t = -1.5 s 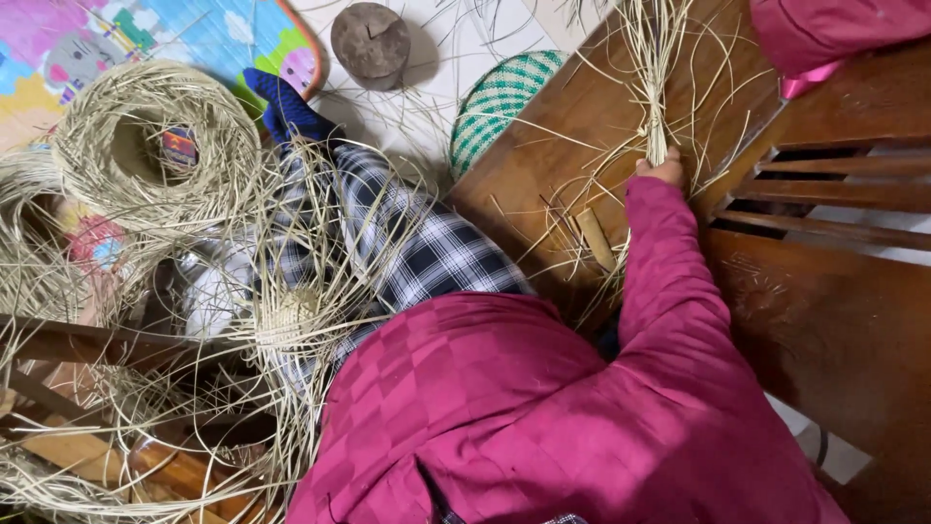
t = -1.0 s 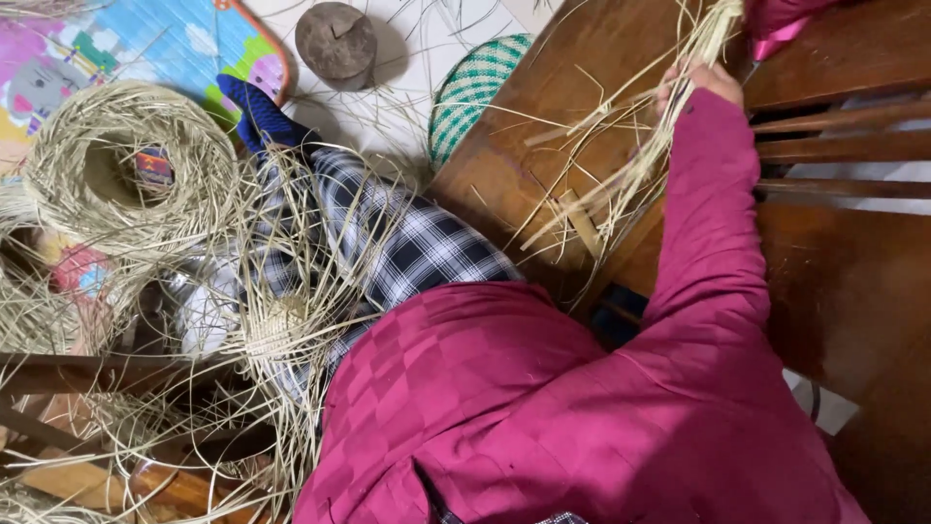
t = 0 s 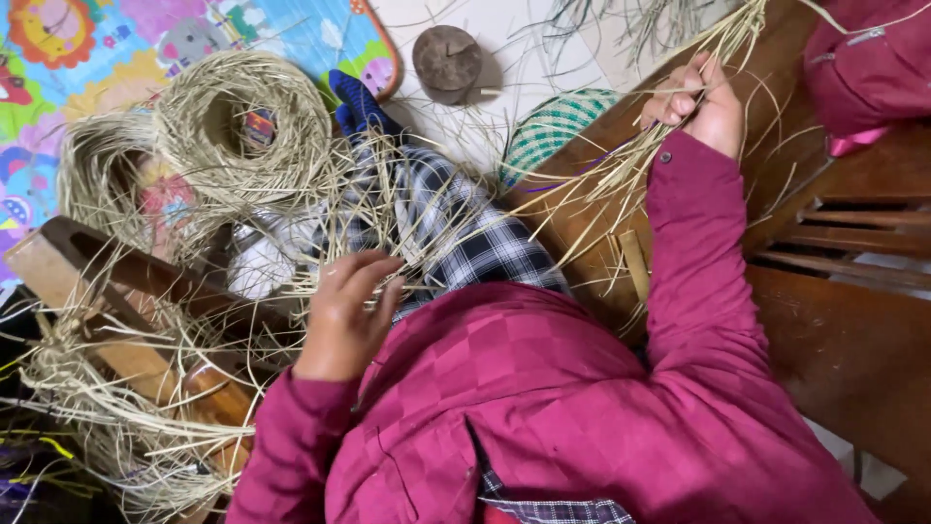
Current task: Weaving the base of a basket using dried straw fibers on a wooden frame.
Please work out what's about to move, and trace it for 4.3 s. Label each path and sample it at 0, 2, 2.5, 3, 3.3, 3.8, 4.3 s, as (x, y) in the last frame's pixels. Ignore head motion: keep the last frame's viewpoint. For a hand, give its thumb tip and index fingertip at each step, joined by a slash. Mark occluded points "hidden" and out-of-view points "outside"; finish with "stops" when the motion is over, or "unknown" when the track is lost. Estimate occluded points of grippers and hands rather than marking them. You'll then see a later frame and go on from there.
knotted bundle of dried straw: (739, 26) (648, 36) (564, 84) (531, 128) (522, 139) (491, 172) (479, 189)
right hand: (710, 56)/(703, 64) (638, 49)/(634, 92) (571, 120)/(546, 120) (550, 125)/(524, 149) (546, 129)/(521, 153) (498, 194)/(494, 171) (492, 202)/(489, 177)

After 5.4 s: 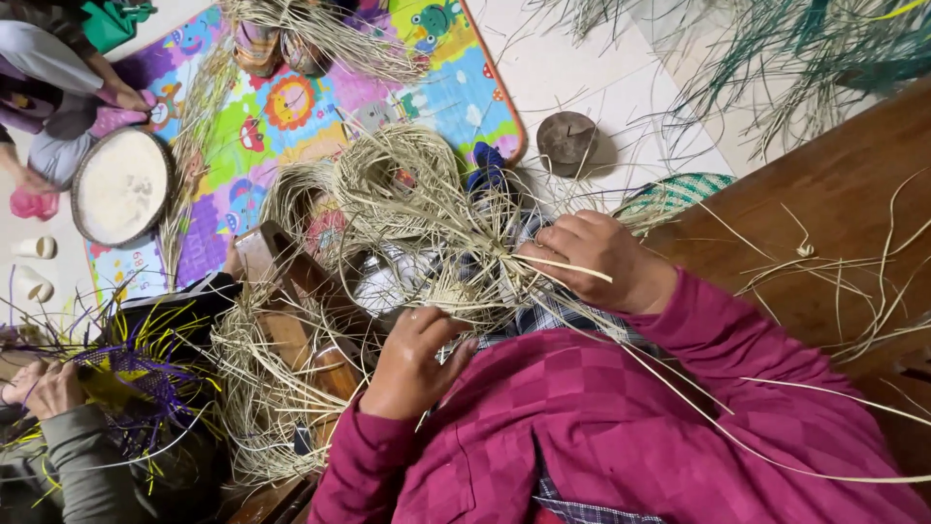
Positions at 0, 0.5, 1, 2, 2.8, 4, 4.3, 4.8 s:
knotted bundle of dried straw: (506, 259) (480, 261) (462, 269) hidden (542, 254) (512, 288) (514, 291) (521, 290)
single long straw strand: hidden hidden hidden hidden hidden (400, 292) (379, 301) (356, 314)
left hand: (472, 342)/(467, 334) (463, 263)/(457, 257) (456, 269)/(457, 270) (190, 352)/(188, 356) (344, 341)/(346, 334) (382, 307)/(381, 302) (309, 328)/(303, 315) (302, 353)/(282, 328)
right hand: (535, 258)/(519, 247) (508, 266)/(500, 263) (491, 273)/(484, 271) (821, 165)/(806, 140) (558, 265)/(564, 278) (531, 290)/(518, 291) (532, 293)/(520, 294) (539, 293)/(524, 293)

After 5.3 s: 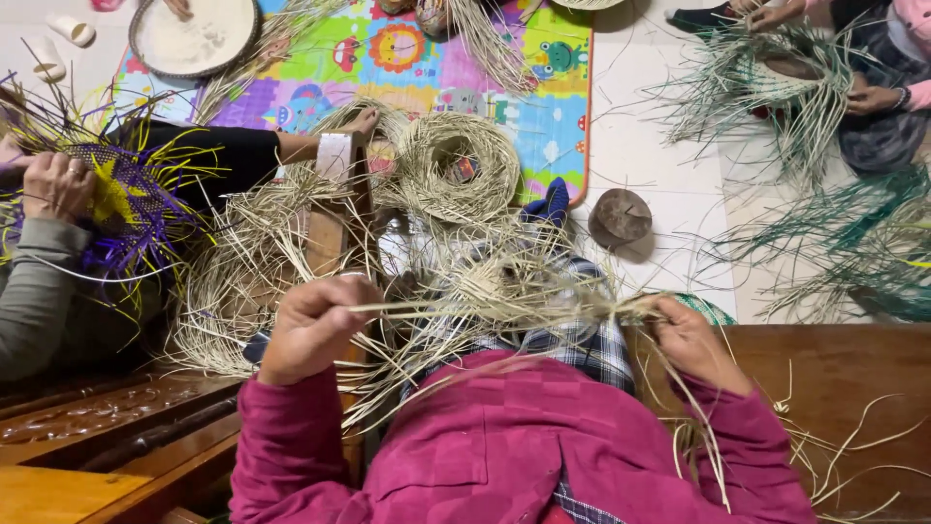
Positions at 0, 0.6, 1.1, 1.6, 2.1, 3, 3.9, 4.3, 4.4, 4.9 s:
knotted bundle of dried straw: (618, 310) (877, 307) (833, 297) (847, 420) (833, 412) stops
single long straw strand: (436, 306) (143, 303) (262, 286) (393, 267) (540, 246) (544, 269) (528, 272) (545, 258) (553, 269) (330, 217)
left hand: (356, 309)/(360, 320) outside unknown
right hand: (649, 317)/(634, 312) (873, 335)/(858, 336) (830, 324)/(821, 327) (833, 370)/(861, 349) (550, 261)/(540, 242) (762, 303)/(749, 310) (535, 273)/(539, 280) (625, 231)/(619, 245) (665, 233)/(659, 244) (821, 281)/(810, 275)

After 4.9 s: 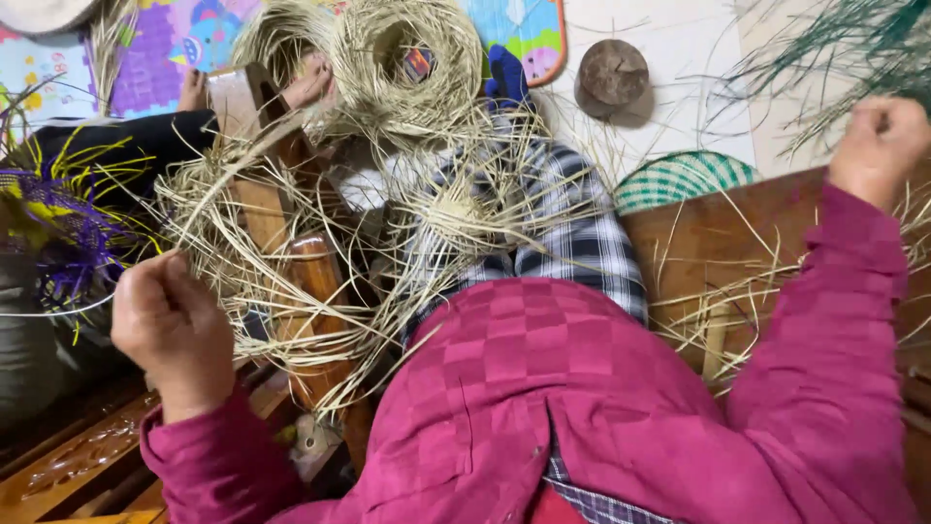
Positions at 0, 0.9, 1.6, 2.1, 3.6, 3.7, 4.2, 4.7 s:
single long straw strand: (218, 186) (317, 225) (320, 275) (388, 283) (292, 314) (282, 328) (114, 417) (303, 307)
left hand: (194, 245)/(197, 258) (453, 162)/(461, 141) (430, 193)/(438, 197) (466, 200)/(471, 196) (422, 240)/(435, 232) (396, 249)/(411, 238) (209, 321)/(219, 325) (416, 228)/(425, 217)
right hand: (859, 96)/(845, 90) (470, 158)/(464, 164) (525, 177)/(499, 129) (481, 188)/(458, 189) (483, 207)/(465, 219) (503, 172)/(485, 185) (640, 95)/(623, 86) (457, 196)/(441, 212)

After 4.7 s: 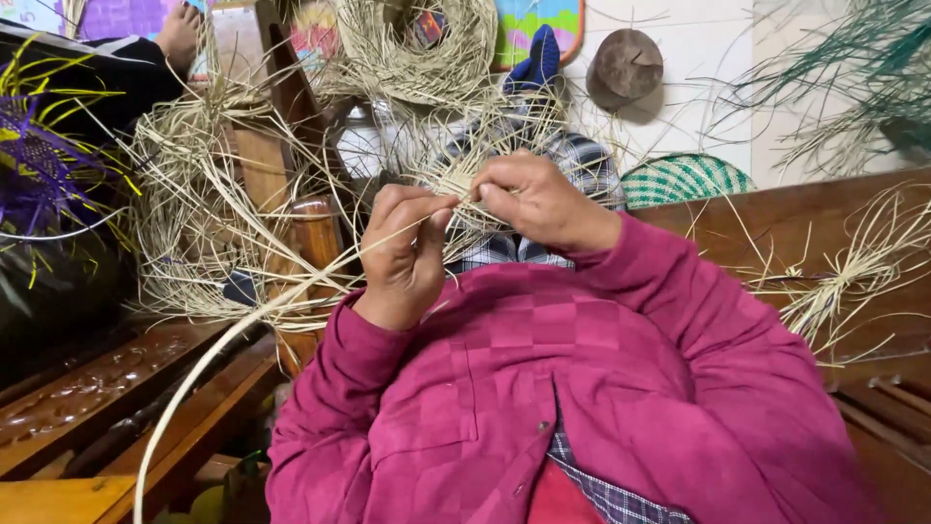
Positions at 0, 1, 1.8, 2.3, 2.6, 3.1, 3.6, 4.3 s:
single long straw strand: (313, 279) (199, 285) (389, 187) (354, 195) (349, 196) (305, 193) (424, 203) (485, 198)
flat bamboo scraping tool: hidden hidden (720, 342) (725, 312) (760, 302) (749, 275) (515, 158) (512, 180)
left hand: (443, 208)/(452, 197) (249, 238)/(266, 254) (356, 173)/(369, 195) (351, 185)/(366, 198) (360, 186)/(369, 199) (391, 186)/(397, 191) (466, 198)/(478, 207) (496, 210)/(485, 219)
right hand: (480, 180)/(462, 195) (645, 104)/(633, 115) (731, 310)/(711, 305) (739, 309)/(729, 315) (738, 320)/(755, 311) (754, 293)/(756, 315) (494, 170)/(491, 196) (493, 179)/(504, 200)

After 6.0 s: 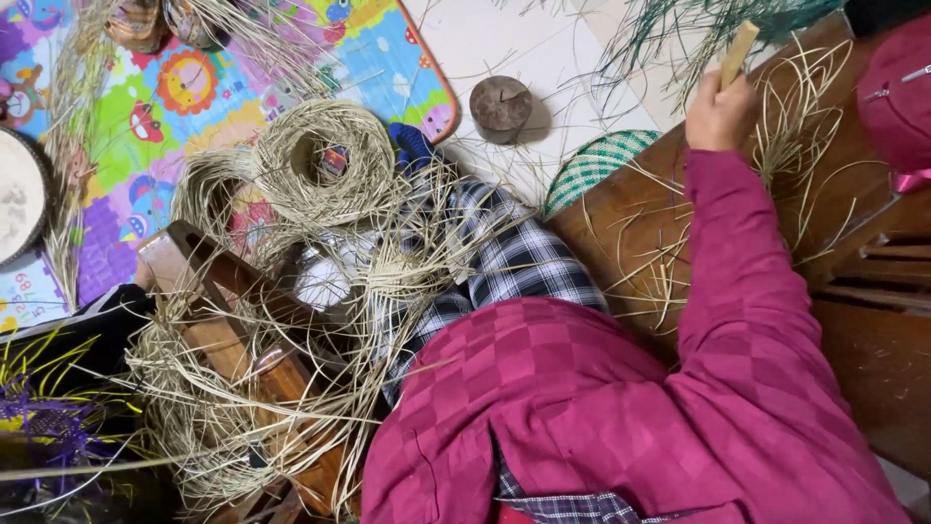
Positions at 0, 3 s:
single long straw strand: (189, 457) outside
flat bamboo scraping tool: (733, 64) (642, 46)
left hand: (109, 515)/outside outside
right hand: (717, 72)/(702, 81) (617, 41)/(614, 47)

